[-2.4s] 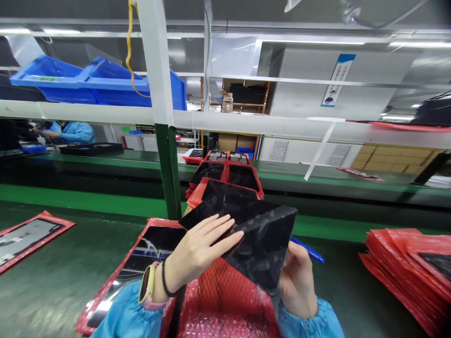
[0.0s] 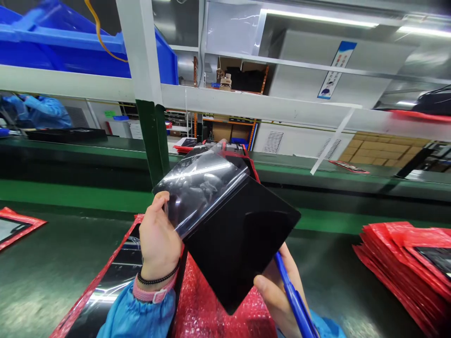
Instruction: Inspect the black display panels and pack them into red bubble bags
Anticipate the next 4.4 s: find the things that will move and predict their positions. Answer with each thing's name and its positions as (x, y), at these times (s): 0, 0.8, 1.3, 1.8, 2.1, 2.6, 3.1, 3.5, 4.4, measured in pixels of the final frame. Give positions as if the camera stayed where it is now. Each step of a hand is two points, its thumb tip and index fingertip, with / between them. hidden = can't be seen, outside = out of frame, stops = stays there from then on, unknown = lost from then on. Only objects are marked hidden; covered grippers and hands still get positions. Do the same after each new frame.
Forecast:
black display panel: (229, 230) (210, 237) (219, 250) (223, 257) (221, 256) (224, 248) (246, 259) (274, 260) (263, 259)
blue pen-like tool: (295, 299) (296, 298) (309, 296) (292, 305) (276, 281) (297, 294) (344, 302) (341, 283) (320, 258)
left hand: (161, 198)/(164, 195) (160, 192)/(156, 197) (170, 203)/(173, 214) (170, 199)/(189, 214) (188, 213)/(190, 208) (196, 232)/(197, 234) (213, 253)/(221, 257) (237, 282)/(172, 240) (251, 285)/(241, 251)
right hand: (259, 280)/(263, 227) (271, 299)/(250, 266) (267, 264)/(249, 242) (242, 287)/(238, 244) (241, 271)/(273, 226) (250, 274)/(257, 280) (275, 267)/(297, 286) (305, 253)/(332, 262) (287, 230)/(302, 224)

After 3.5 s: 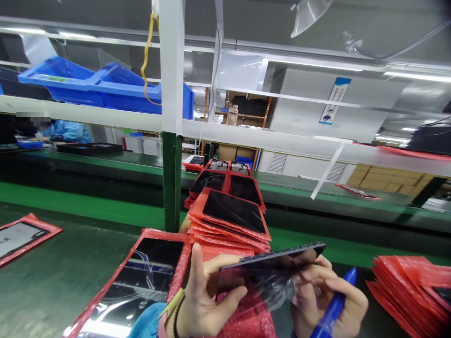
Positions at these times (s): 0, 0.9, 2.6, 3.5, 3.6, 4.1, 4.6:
black display panel: (271, 277) (256, 276) (237, 279) (241, 288) (241, 290) stops
blue pen-like tool: (335, 306) (317, 283) (291, 255) (291, 254) (290, 254) (292, 254) (286, 254)
left hand: (239, 295)/(189, 249) (252, 302)/(243, 262) (228, 243)/(228, 226) (222, 233)/(219, 217) stops
right hand: (302, 275)/(326, 285) (286, 253)/(301, 248) (266, 252)/(269, 238) (264, 251)/(268, 242) (264, 250)/(267, 242) (262, 250)/(267, 243) (261, 248)/(269, 239)

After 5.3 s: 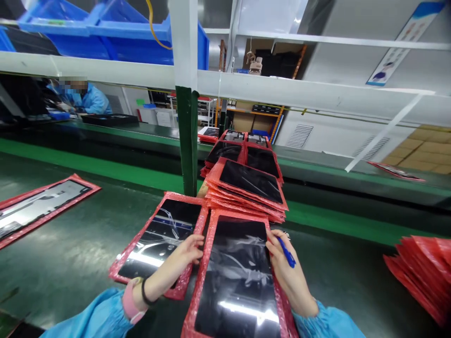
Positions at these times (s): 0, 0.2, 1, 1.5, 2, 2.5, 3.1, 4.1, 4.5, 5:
black display panel: (238, 277) (234, 283) (238, 292) (244, 291) (165, 262) (166, 239) (172, 243) stops
black display panel: hidden hidden hidden (245, 276) (245, 276) (245, 276) (245, 276) (246, 271) (246, 260) (270, 248)
blue pen-like tool: (286, 252) (272, 261) (285, 281) (299, 264) (309, 272) (303, 297) (303, 296) (304, 284) (339, 294) (374, 296)
red bubble bag: (236, 280) (236, 280) (234, 293) (243, 292) (166, 267) (164, 247) (169, 247) stops
left hand: (206, 252)/(206, 239) (207, 263)/(207, 255) (220, 243)/(215, 236) (226, 252)/(225, 244) (159, 236)/(162, 230) (166, 215)/(167, 207) (218, 263)/(218, 249) (241, 260)/(239, 245) (242, 250)/(239, 228) (247, 249)/(263, 246)
right hand: (266, 240)/(271, 234) (258, 247)/(265, 233) (263, 261)/(262, 251) (294, 257)/(285, 244) (296, 256)/(292, 247) (271, 274)/(274, 285) (264, 284)/(282, 301) (283, 266)/(280, 273) (309, 258)/(292, 258) (343, 260)/(306, 241)

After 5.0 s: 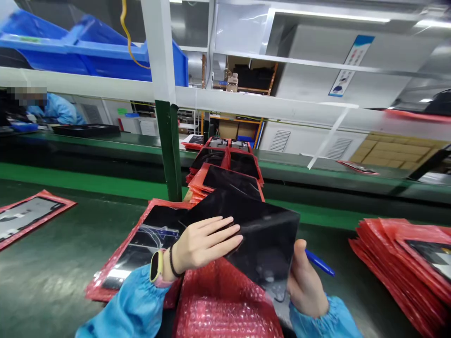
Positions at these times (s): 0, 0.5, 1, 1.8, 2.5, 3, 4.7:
black display panel: (247, 239) (246, 210) (258, 204) (216, 185) (220, 189) (223, 193) (214, 222)
blue pen-like tool: (319, 262) (306, 245) (319, 241) (267, 244) (290, 262) (288, 257) (304, 270)
left hand: (226, 242)/(239, 237) (248, 263)/(253, 272) (211, 191)/(207, 196) (173, 192)/(177, 196) (168, 184)/(172, 185) (170, 182)/(174, 182) (169, 184)/(168, 190)
right hand: (298, 238)/(274, 229) (279, 227)/(266, 206) (299, 221)/(284, 205) (244, 224)/(268, 192) (265, 260)/(274, 224) (259, 229)/(262, 202) (261, 242)/(254, 252)

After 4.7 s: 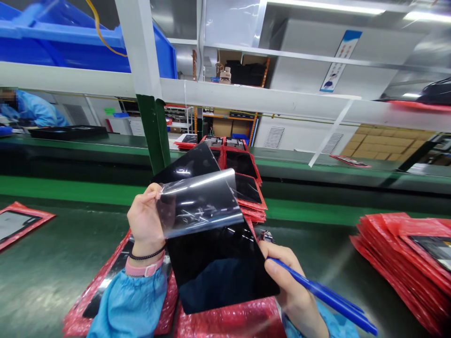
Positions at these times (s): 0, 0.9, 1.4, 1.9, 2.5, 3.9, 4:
black display panel: (211, 235) (223, 252) (223, 253) (231, 264) (252, 268) (261, 257) (260, 255)
blue pen-like tool: (321, 293) (287, 293) (282, 291) (360, 329) (352, 296) (323, 249) (322, 247)
left hand: (156, 193)/(155, 201) (176, 200)/(185, 217) (176, 212)/(194, 229) (190, 239)/(205, 244) (217, 243)/(237, 245) (239, 272)/(234, 225) (238, 270)/(223, 216)
right hand: (266, 258)/(259, 269) (239, 271)/(248, 226) (236, 289)/(257, 267) (273, 269)/(285, 282) (297, 250)/(308, 266) (292, 224)/(309, 214) (290, 223)/(307, 213)

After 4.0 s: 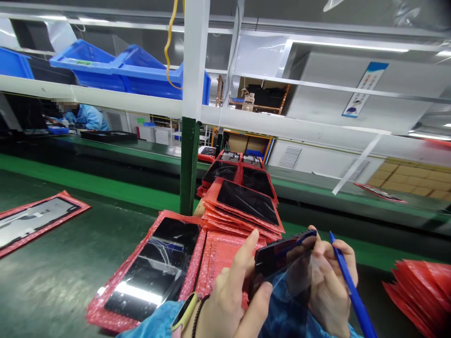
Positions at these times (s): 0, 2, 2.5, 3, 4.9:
black display panel: (283, 280) (268, 268) (272, 275) (269, 277) (279, 311)
blue pen-like tool: (351, 284) hidden (336, 264) (327, 267) (324, 256)
left hand: (264, 289)/(250, 233) (232, 252)/(251, 240) (231, 238)/(251, 233) (247, 251)/(257, 229) (243, 225)/(245, 212)

